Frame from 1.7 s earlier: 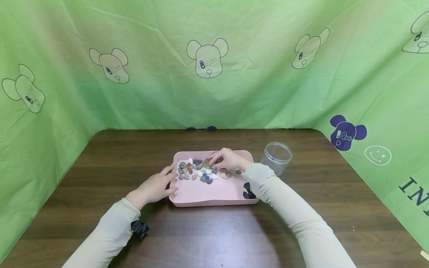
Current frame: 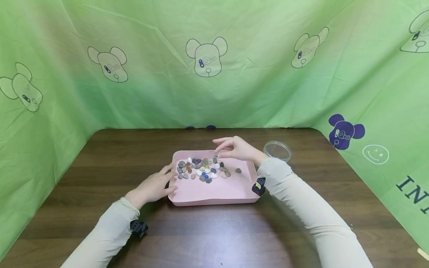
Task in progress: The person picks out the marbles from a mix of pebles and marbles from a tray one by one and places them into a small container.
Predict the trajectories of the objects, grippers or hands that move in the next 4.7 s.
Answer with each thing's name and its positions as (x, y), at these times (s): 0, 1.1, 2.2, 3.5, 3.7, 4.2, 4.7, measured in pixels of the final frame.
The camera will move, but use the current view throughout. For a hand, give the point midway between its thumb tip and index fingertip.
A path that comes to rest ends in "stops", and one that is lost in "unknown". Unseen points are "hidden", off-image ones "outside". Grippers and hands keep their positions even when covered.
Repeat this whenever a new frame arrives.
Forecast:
green glass marble: (216, 156) (226, 152) (240, 151) (265, 145) (267, 145) (272, 144) hidden
right hand: (229, 154) (238, 151) (252, 151) (277, 144) (279, 144) (284, 143) (286, 143)

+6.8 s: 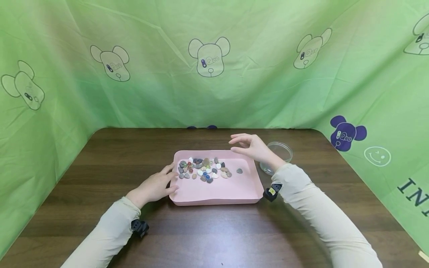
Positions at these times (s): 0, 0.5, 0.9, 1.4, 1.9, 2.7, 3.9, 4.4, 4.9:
pale green glass marble: (213, 166) (213, 166) (213, 166) (213, 166) (213, 166) (213, 164) (212, 155) (216, 152) (224, 150)
right hand: (243, 146) (234, 148) (229, 151) (226, 154) (223, 160) (222, 163) (223, 154) (228, 152) (236, 150)

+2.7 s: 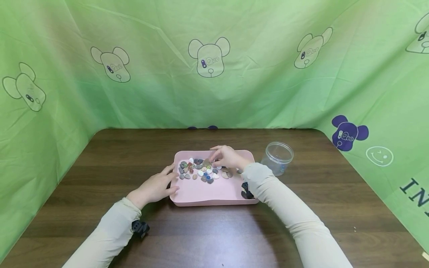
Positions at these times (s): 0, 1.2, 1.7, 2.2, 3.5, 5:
pale green glass marble: (213, 165) (213, 155) (216, 153) (224, 151) (254, 148) (283, 150)
right hand: (223, 163) (224, 155) (228, 153) (236, 151) (266, 148) (296, 150)

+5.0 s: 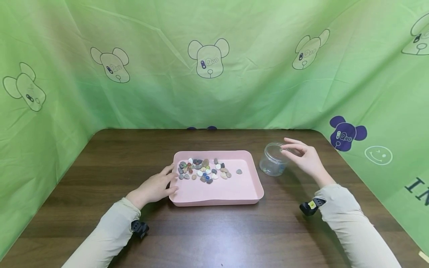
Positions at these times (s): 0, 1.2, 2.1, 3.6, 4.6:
right hand: (294, 150) (298, 153) (290, 144) (236, 148) (221, 164)

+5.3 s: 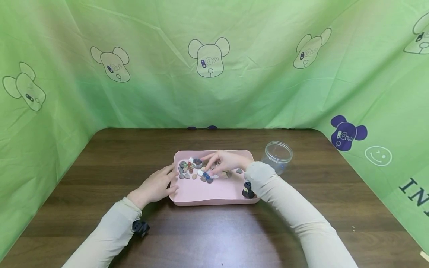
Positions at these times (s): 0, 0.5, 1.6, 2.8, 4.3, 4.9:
blue glass marble: (207, 177) (207, 177) (206, 173) (214, 161) (230, 158) (239, 158)
right hand: (219, 174) (218, 177) (218, 171) (226, 162) (242, 158) (251, 158)

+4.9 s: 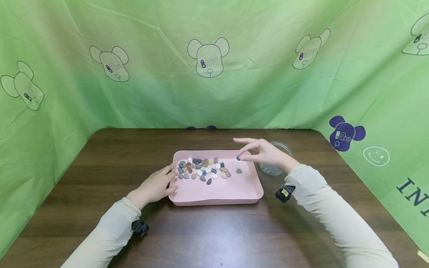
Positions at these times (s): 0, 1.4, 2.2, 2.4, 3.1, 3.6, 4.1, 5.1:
blue glass marble: (239, 158) (262, 155) (274, 154) (275, 154) hidden hidden hidden hidden
right hand: (250, 158) (275, 155) (286, 154) (287, 154) (288, 155) (287, 153) (271, 148) (238, 152)

